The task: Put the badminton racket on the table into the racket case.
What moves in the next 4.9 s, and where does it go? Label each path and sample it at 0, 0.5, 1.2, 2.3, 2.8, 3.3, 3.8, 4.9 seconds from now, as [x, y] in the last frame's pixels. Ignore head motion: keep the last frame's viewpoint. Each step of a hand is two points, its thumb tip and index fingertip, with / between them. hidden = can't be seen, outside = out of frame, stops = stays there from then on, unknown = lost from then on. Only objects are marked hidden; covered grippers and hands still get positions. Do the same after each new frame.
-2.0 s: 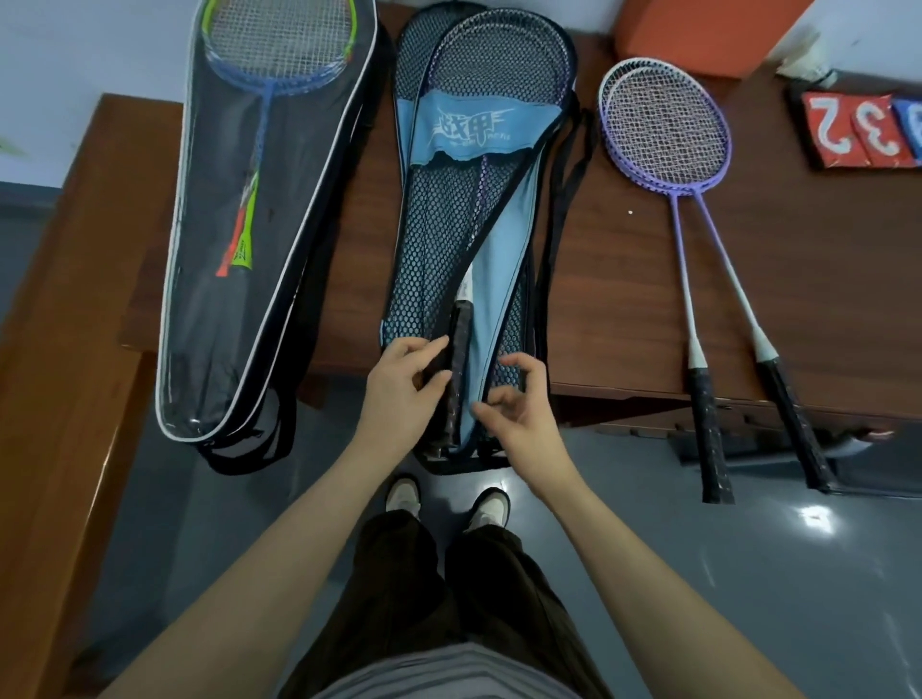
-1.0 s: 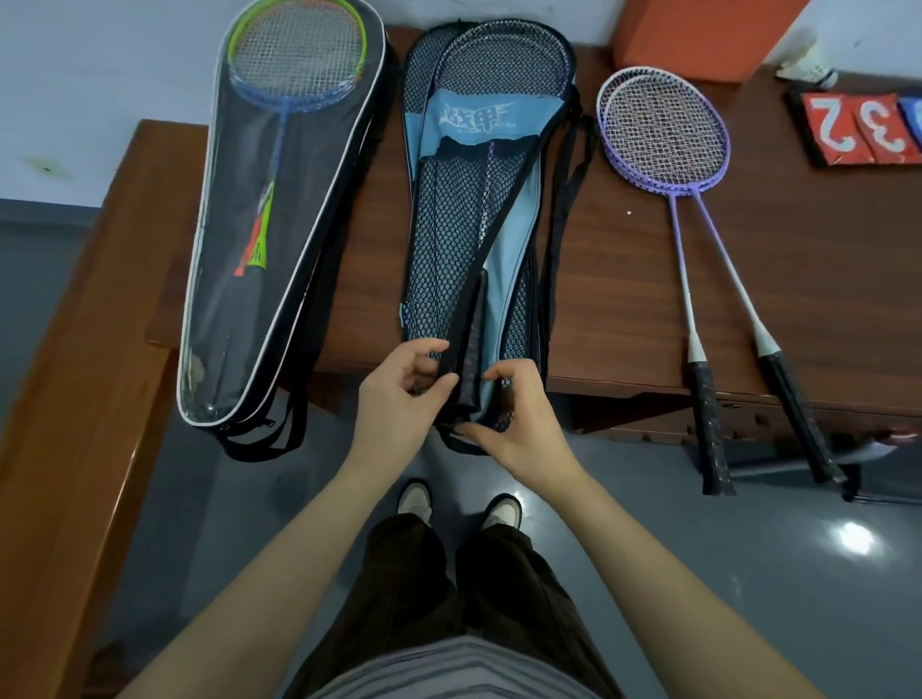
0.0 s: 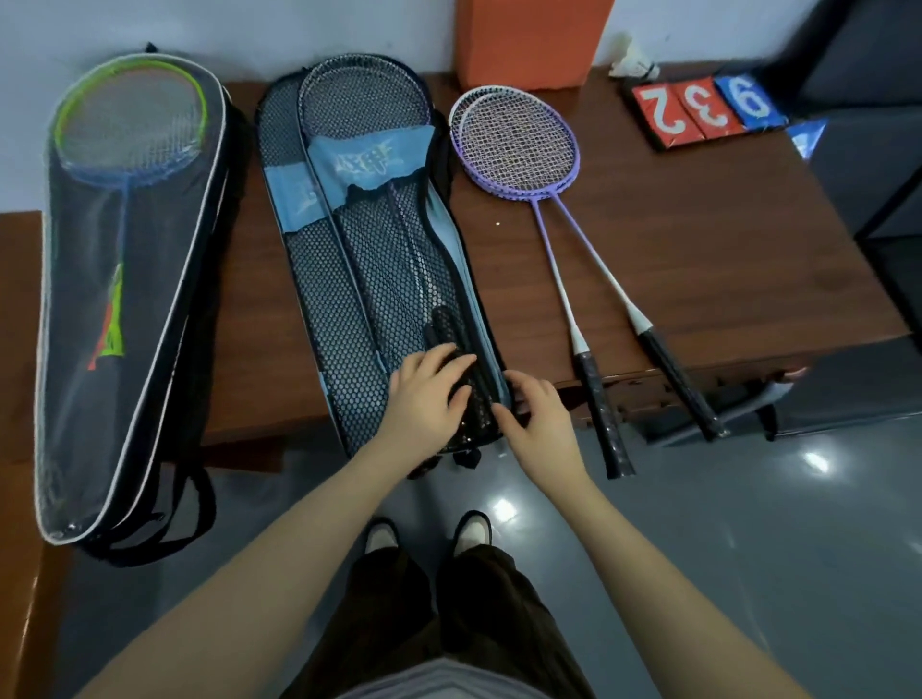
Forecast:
blue mesh racket case: [403, 257] [400, 242] [389, 235] [355, 231] [345, 217] [338, 206] [332, 195] [352, 209]
left hand: [467, 381]/[471, 346] [380, 268]/[362, 239] [342, 197]/[322, 165] [306, 178]/[300, 175] [329, 101]/[324, 107] [312, 96]/[312, 76] [303, 87]/[303, 65] [304, 62]/[313, 66]
right hand: [496, 403]/[503, 371] [449, 271]/[472, 236] [428, 222]/[431, 190] [368, 162]/[377, 158] [353, 144]/[342, 136] [325, 126]/[325, 128] [319, 87]/[317, 67] [367, 127]/[360, 129]

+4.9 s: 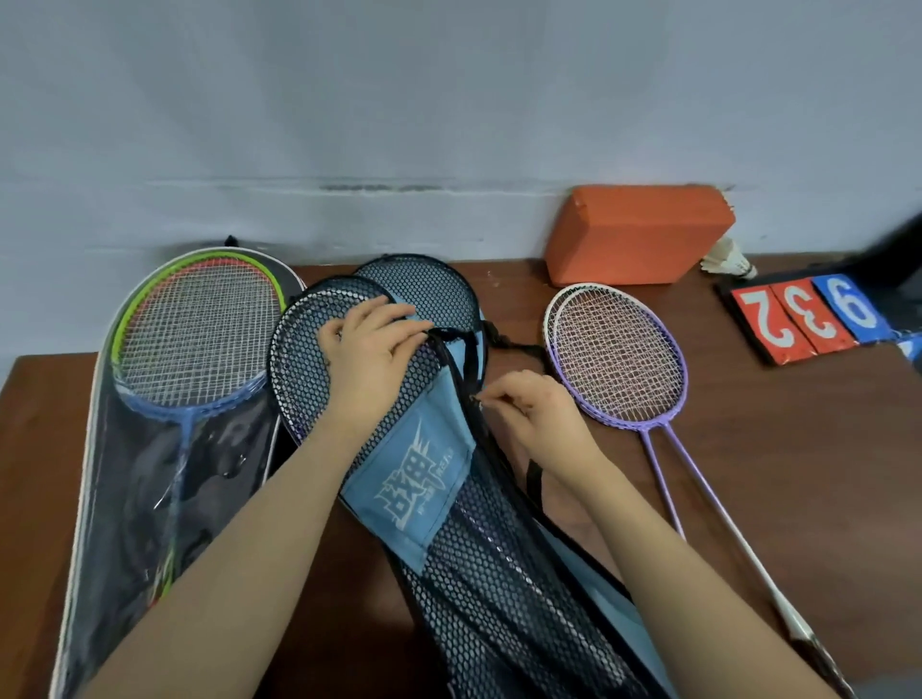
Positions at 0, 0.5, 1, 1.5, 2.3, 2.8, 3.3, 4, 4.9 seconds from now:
blue mesh racket case: [468, 512] [488, 530] [472, 522] [505, 567] [552, 606] [628, 647] [658, 588] [589, 517] [582, 579]
left hand: [421, 327]/[426, 321] [499, 438]/[505, 426] [486, 418]/[489, 422] [558, 531]/[559, 506] [558, 533]/[555, 524] [700, 660]/[684, 645] [714, 559]/[707, 544] [616, 589]/[583, 549] [549, 593]/[515, 549]
right hand: [487, 401]/[478, 402] [530, 448]/[519, 445] [574, 513]/[578, 519] [597, 556]/[594, 558] [717, 674]/[726, 696] [774, 693]/outside outside [745, 577]/[741, 533] [671, 597]/[658, 557]

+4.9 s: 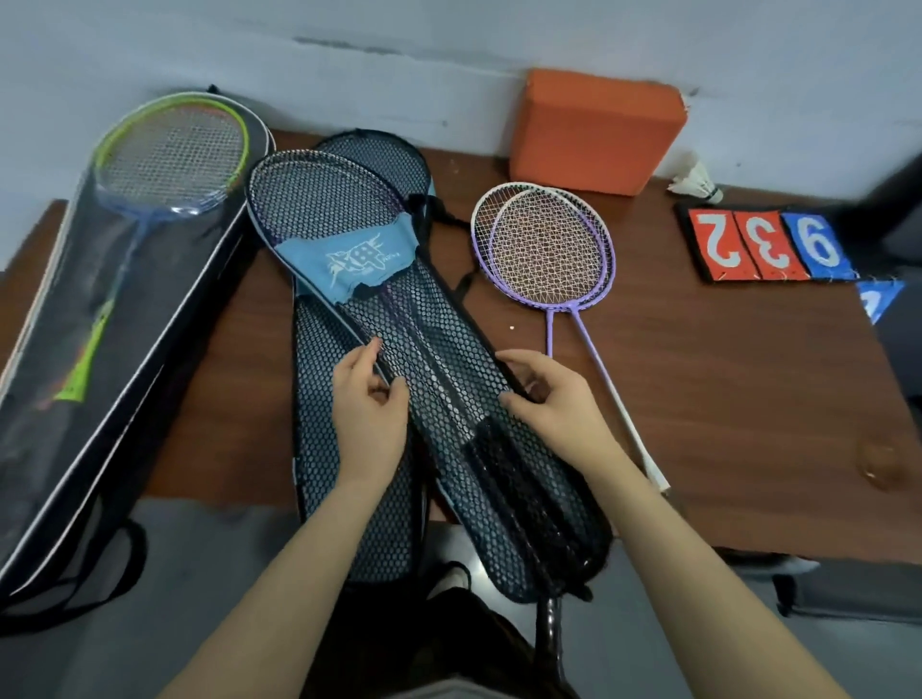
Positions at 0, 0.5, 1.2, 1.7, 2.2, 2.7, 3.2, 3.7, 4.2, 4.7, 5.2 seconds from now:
blue mesh racket case: [418, 353] [373, 353] [291, 347] [127, 280] [107, 314] [145, 309] [133, 313] [108, 294] stops
blue mesh racket case: [329, 368] [329, 368] [329, 368] [329, 368] [329, 368] [329, 368] [329, 368] [351, 353] [351, 350] [330, 359] [361, 341]
left hand: [398, 374]/[377, 335] [375, 414]/[314, 373] [185, 370]/[146, 315] outside outside [10, 320]/outside [19, 332]/[30, 310] [267, 393]/[271, 373] [308, 423]/[309, 391] [345, 296]/[333, 271] [305, 269]/[309, 238]
right hand: [503, 397]/[495, 356] [424, 380]/[419, 343] [312, 350]/[304, 306] [65, 245]/[61, 207] [16, 285]/[31, 255] [121, 324]/[134, 305] [129, 337]/[144, 309] [380, 385]/[393, 370] [383, 400]/[382, 385] [340, 378]/[333, 353] [381, 334]/[416, 312]

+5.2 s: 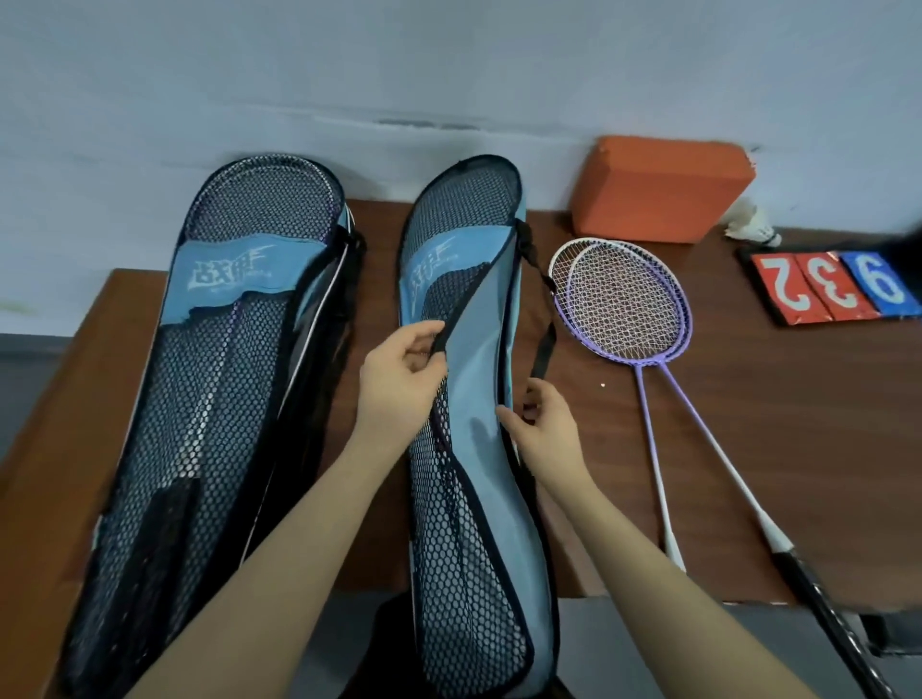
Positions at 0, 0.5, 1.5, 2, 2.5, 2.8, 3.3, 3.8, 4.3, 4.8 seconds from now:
blue mesh racket case: [468, 411] [426, 401] [544, 375] [563, 368] [528, 394] [536, 392] [540, 391] [539, 388] stops
pair of purple and white badminton rackets: [666, 406] [666, 406] [666, 406] [666, 406] [669, 396] [670, 398] [660, 403] [656, 404] [647, 392] [652, 368]
left hand: [441, 356]/[443, 325] [392, 358]/[401, 335] [487, 344]/[482, 295] [491, 342]/[493, 314] [541, 358]/[535, 325] [548, 357]/[542, 327] [541, 361]/[538, 335] [534, 366]/[531, 340] [526, 369]/[523, 341] [519, 352]/[517, 322]
right hand: [498, 407]/[523, 380] [457, 427]/[481, 410] [589, 336]/[577, 312] [608, 351]/[597, 326] [692, 413]/[696, 394] [696, 416]/[693, 407] [674, 420]/[671, 397] [660, 398]/[660, 376] [648, 388]/[650, 351] [652, 369]/[653, 335]

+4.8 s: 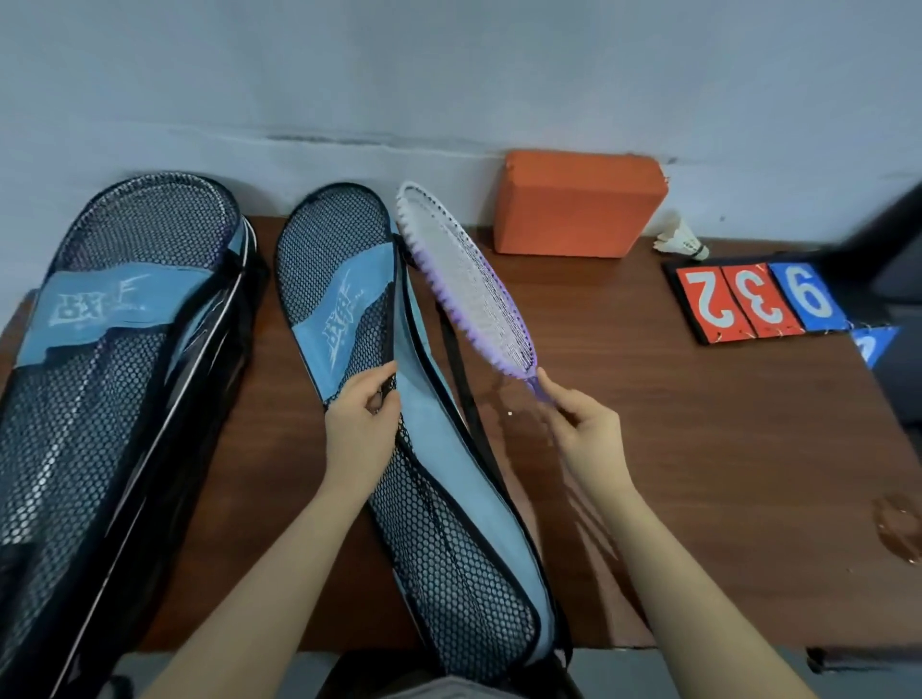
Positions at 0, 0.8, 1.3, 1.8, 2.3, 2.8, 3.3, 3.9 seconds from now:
blue mesh racket case: [411, 425] [421, 419] [432, 431] [374, 420] [362, 426] [380, 442] [393, 493] [361, 499]
pair of purple and white badminton rackets: [547, 401] [553, 449] [505, 465] [427, 422] [414, 425] [426, 447] [451, 493] [409, 457]
left hand: [394, 391]/[393, 358] [446, 382]/[424, 341] [444, 408]/[449, 355] [385, 424]/[401, 368] [376, 443]/[362, 376] [463, 562]/[438, 514] [456, 589]/[449, 533] [421, 595]/[420, 537]
right hand: [541, 405]/[539, 368] [573, 475]/[556, 433] [507, 476]/[496, 423] [425, 425]/[412, 380] [419, 417]/[403, 384] [499, 569]/[496, 534] [514, 623]/[507, 589] [440, 574]/[441, 550]

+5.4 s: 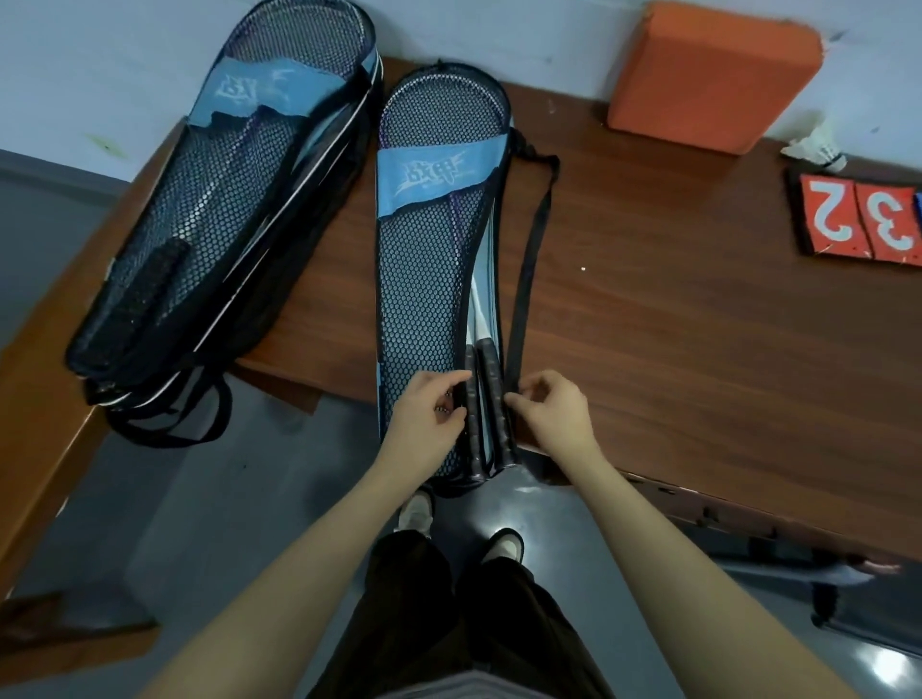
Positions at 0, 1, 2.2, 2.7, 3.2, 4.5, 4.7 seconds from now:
blue mesh racket case: [435, 274] [425, 264] [465, 260] [499, 268] [521, 278] [552, 266] [541, 261]
pair of purple and white badminton rackets: [471, 274] [488, 261] stops
left hand: [461, 407]/[473, 368] [473, 431]/[444, 390] [509, 393]/[479, 349] [534, 402]/[522, 340] [565, 424]/[574, 405] [621, 398]/[622, 360] [569, 314]/[563, 288]
right hand: [505, 395]/[516, 390] [478, 382]/[489, 387] [525, 387]/[530, 397] [569, 442]/[564, 393] [588, 442]/[595, 401] [674, 390]/[675, 378] [631, 321]/[632, 303]

